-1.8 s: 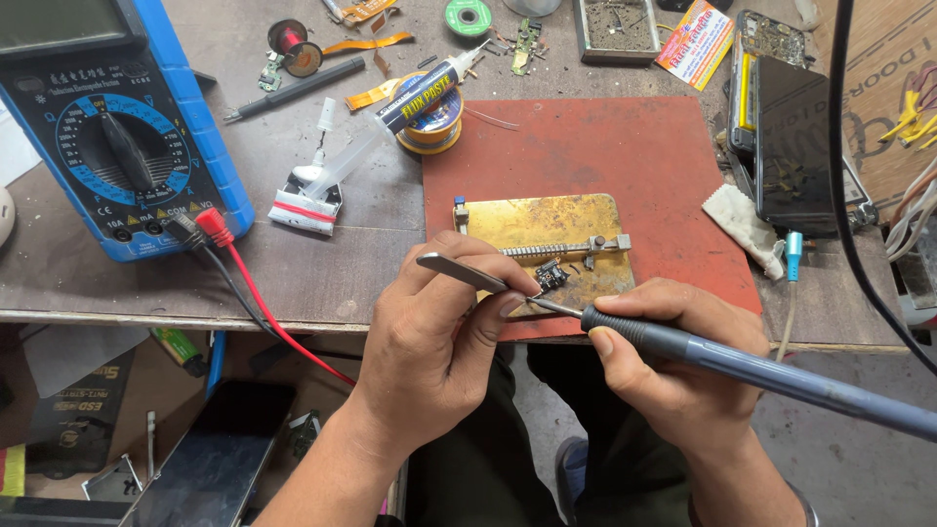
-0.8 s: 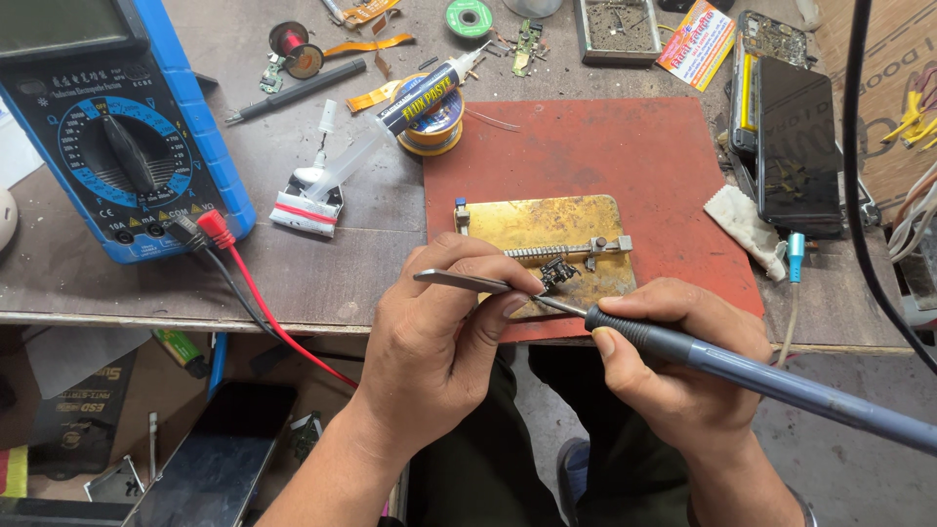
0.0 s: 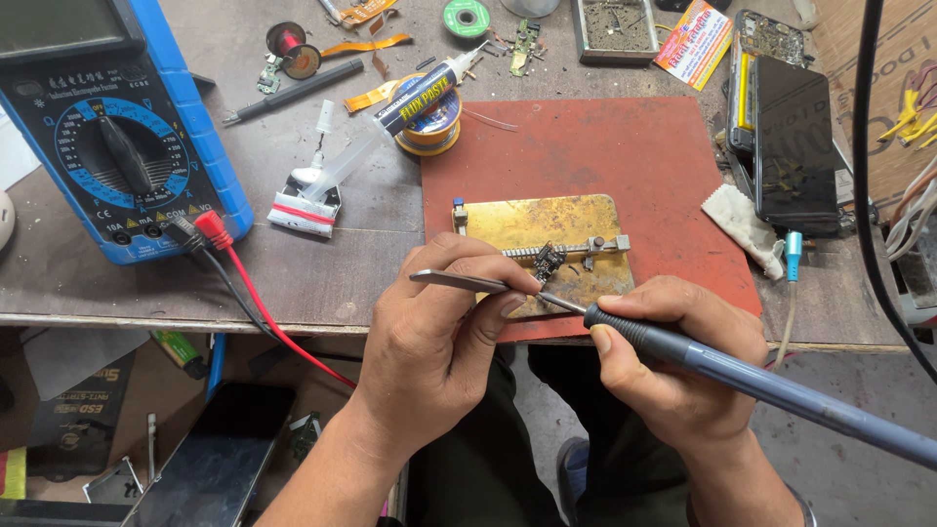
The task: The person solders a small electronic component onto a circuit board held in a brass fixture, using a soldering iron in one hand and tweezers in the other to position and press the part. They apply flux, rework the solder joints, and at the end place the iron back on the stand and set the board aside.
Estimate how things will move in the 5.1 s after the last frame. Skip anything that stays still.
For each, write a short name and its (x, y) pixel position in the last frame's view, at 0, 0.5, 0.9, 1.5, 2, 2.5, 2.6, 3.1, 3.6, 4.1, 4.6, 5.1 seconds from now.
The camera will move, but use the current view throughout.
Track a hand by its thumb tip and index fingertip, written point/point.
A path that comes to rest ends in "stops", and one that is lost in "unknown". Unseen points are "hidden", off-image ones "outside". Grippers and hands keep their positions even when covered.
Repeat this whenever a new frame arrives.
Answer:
blue-grey soldering iron: (761, 384) (761, 379) (764, 375) (765, 379) (764, 382) (769, 379) (770, 379) (769, 368) (675, 350) (653, 358) (658, 356) (761, 344)
metal tweezers: (473, 286) (474, 288) (481, 291) (483, 291) (481, 293) (477, 292) (474, 292) (452, 280) (451, 275) (458, 274) (460, 274) (473, 278)
small black circuit board: (550, 265) (547, 259) (547, 259) (547, 259) (547, 259) (547, 259) (547, 259) (540, 267) (540, 265) (541, 278) (542, 282) (548, 277)
right hand: (602, 327)/(617, 303) (600, 326)/(614, 300) (602, 324)/(616, 298) (605, 324)/(620, 301) (605, 327)/(622, 303) (613, 323)/(629, 300) (618, 325)/(630, 302) (640, 301)/(659, 277) (584, 270)/(595, 225) (562, 285)/(571, 250) (564, 285)/(575, 246) (627, 299)/(633, 243)

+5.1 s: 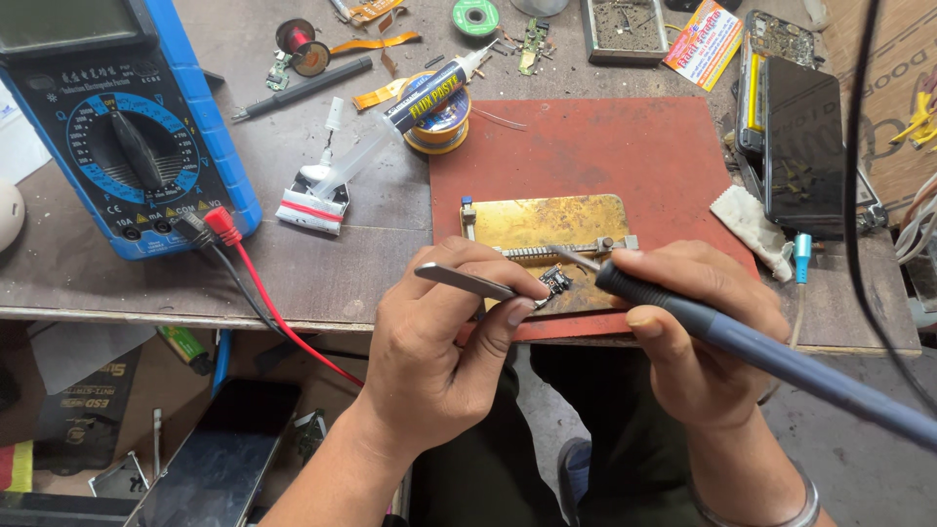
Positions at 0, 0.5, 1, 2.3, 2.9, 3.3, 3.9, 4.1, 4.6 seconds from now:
blue-grey soldering iron: (767, 354) (768, 362) (661, 378) (682, 391) (676, 389) (729, 383) (725, 383) stops
metal tweezers: (474, 284) (479, 283) (439, 261) (448, 272) (448, 271) (486, 299) (551, 273) (558, 268) (545, 263)
small black circuit board: (550, 284) (556, 279) (542, 280) (539, 297) (535, 293) (548, 275) (533, 300) (532, 300) (527, 291)
left hand: (525, 295)/(533, 287) (521, 291)/(527, 284) (501, 268)/(503, 254) (521, 279)/(518, 267) (522, 279)/(519, 268) (545, 301)/(545, 293) (563, 325)/(524, 266) (539, 316)/(519, 275) (519, 314)/(508, 273)
right hand: (630, 307)/(637, 250) (627, 306)/(634, 268) (561, 307)/(575, 267) (567, 311)/(577, 281) (554, 319)/(570, 281) (621, 281)/(644, 257) (618, 284)/(636, 260) stops

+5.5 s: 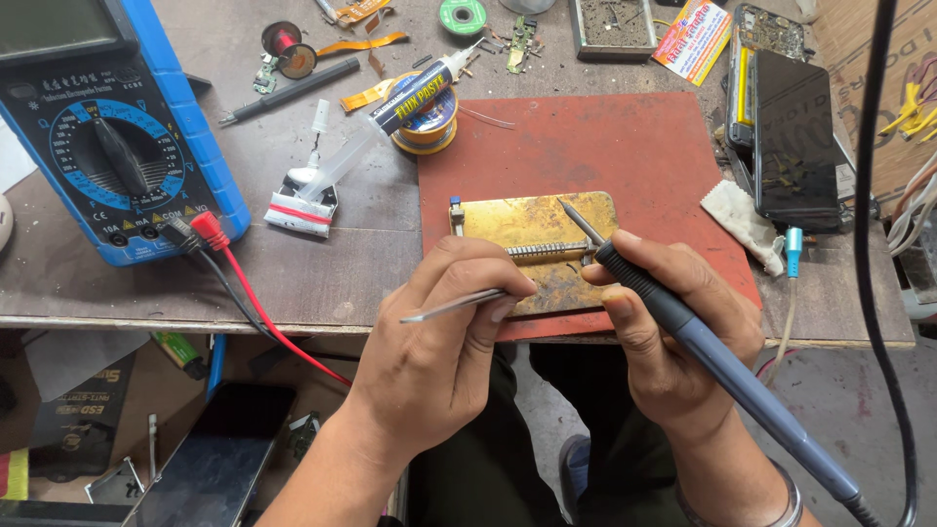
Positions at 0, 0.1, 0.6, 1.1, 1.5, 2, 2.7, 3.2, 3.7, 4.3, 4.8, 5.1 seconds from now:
blue-grey soldering iron: (728, 369) (727, 368) (726, 370) (754, 373) (740, 389) (748, 387) (745, 401) (747, 394) (747, 393) (748, 397) stops
metal tweezers: (460, 303) (459, 301) (477, 305) (469, 289) (468, 290) (474, 288) stops
right hand: (611, 288)/(624, 233) (610, 285)/(624, 233) (606, 286)/(621, 236) (607, 294)/(617, 253) (590, 313)/(610, 280) (591, 314)/(612, 291) (590, 323)/(608, 295) (591, 316)/(610, 295) (591, 319)/(610, 295) (593, 325)/(610, 298) stops

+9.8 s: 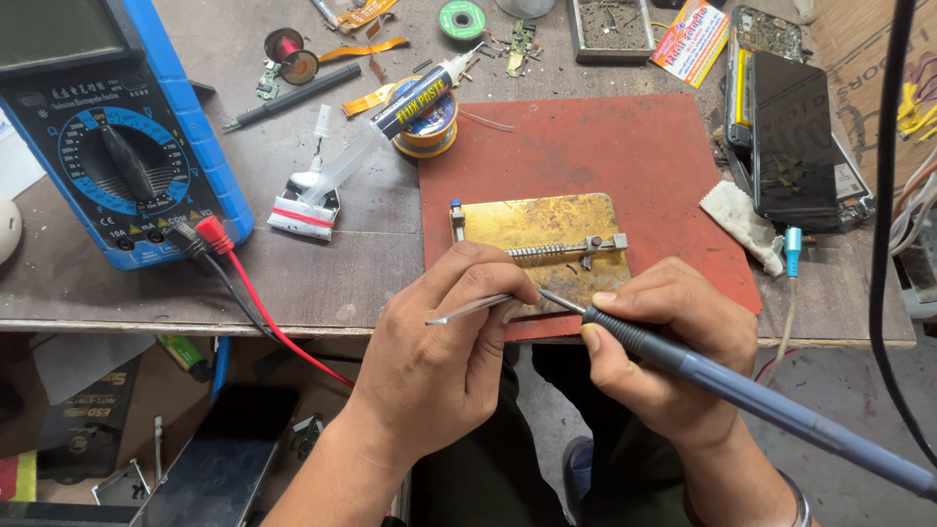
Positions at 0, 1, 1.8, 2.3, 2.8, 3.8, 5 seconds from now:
blue-grey soldering iron: (753, 398) (731, 363) (734, 377) (741, 400) (740, 406) (738, 410) (729, 408)
metal tweezers: (474, 307) (413, 278) (446, 286) (428, 301) (453, 314) (454, 304) (439, 304)
left hand: (507, 304)/(522, 287) (470, 290)/(485, 290) (489, 306)/(494, 300) (480, 309)/(485, 307) (497, 320)/(504, 317) (492, 322)/(502, 315) (478, 322)/(487, 314)
right hand: (593, 327)/(608, 301) (586, 312)/(593, 289) (584, 316)/(608, 299) (591, 332)/(619, 308) (587, 334)/(617, 311) (584, 336)/(612, 314) (574, 338)/(593, 321)

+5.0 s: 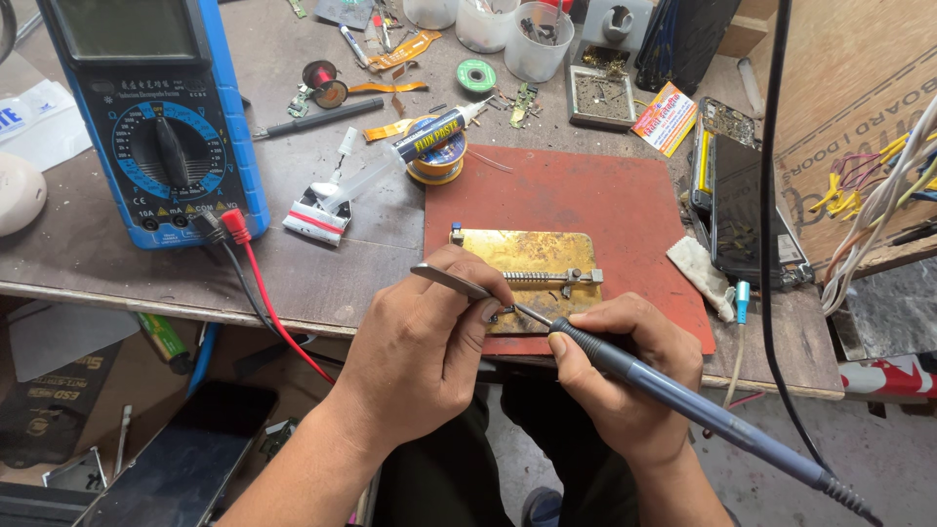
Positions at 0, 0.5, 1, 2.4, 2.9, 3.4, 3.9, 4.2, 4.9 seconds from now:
blue-grey soldering iron: (685, 403) (676, 406) (676, 406) (670, 410) (669, 410) (672, 413) (669, 411) (670, 410) (652, 392)
metal tweezers: (455, 283) (439, 275) (447, 285) (435, 284) (434, 284) (434, 284) (436, 283) (422, 274) (379, 260)
left hand: (485, 302)/(495, 295) (480, 292)/(485, 289) (485, 299)/(491, 292) (476, 300)/(482, 293) (474, 298)/(480, 291) (471, 299)/(480, 293) (475, 296)/(480, 293) (469, 291)/(474, 288) (443, 277)/(455, 269)
right hand: (559, 337)/(577, 323) (554, 341)/(572, 324) (554, 340)/(573, 325) (550, 346)/(569, 331) (548, 345)/(571, 329) (552, 342)/(573, 328) (555, 334)/(578, 320) (554, 333)/(577, 317) (574, 320)/(590, 289)

